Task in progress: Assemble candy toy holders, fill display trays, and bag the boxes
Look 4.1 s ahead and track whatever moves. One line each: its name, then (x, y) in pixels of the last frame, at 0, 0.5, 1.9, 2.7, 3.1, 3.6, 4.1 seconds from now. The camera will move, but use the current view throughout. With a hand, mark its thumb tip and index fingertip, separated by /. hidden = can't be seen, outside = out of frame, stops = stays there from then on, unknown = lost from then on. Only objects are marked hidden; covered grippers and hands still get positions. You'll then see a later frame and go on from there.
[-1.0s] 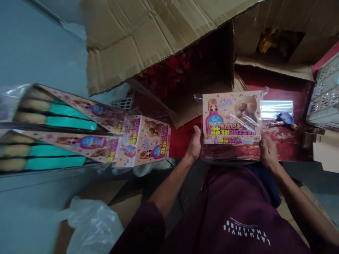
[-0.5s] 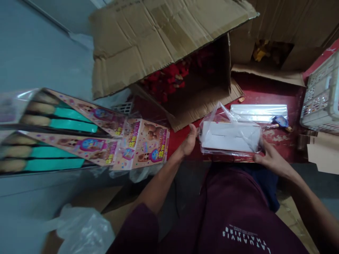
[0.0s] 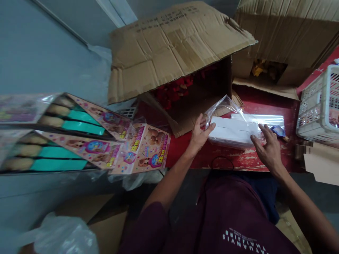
left hand: (214, 123)/(207, 115) (197, 111)/(201, 111) (198, 112)/(202, 113) (198, 105)/(195, 108) (197, 105)/(197, 107) (192, 112)/(195, 114) (201, 135)/(196, 138)
right hand: (251, 137)/(258, 125) (281, 114)/(277, 115) (208, 94)/(208, 100) outside (275, 125)/(272, 114) (282, 120)/(273, 117) (277, 146)/(276, 146)

